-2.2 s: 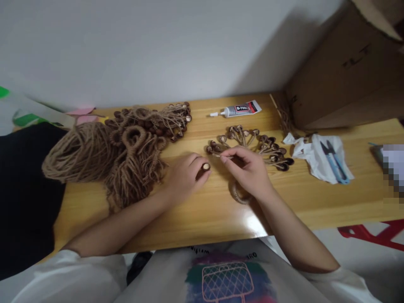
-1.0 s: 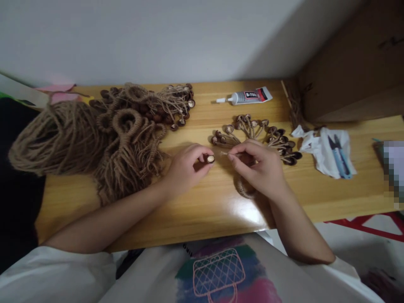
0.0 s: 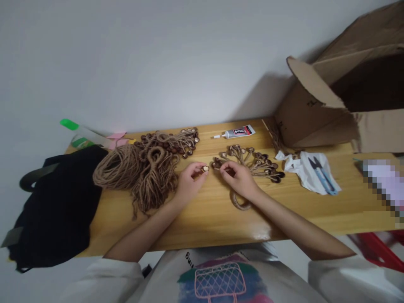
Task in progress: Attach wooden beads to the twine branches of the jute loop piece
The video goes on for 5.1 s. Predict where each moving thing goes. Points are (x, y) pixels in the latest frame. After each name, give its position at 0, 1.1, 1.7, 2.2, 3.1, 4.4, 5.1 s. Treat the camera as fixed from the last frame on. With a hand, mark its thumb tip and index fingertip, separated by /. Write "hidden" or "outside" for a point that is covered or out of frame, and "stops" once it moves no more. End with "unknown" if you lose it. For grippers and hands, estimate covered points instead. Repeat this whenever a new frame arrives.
dark brown wooden bead: (205, 168) (217, 154) (221, 157) (222, 158) stops
jute loop piece with beaded twine branches: (247, 170) (252, 160) (251, 160) (254, 161) stops
left hand: (206, 172)/(207, 166) (216, 158)/(219, 152) (218, 160)/(224, 154) (219, 161)/(223, 155) (220, 162)/(224, 157) stops
right hand: (222, 170)/(221, 172) (229, 157)/(228, 159) (229, 160)/(229, 162) stops

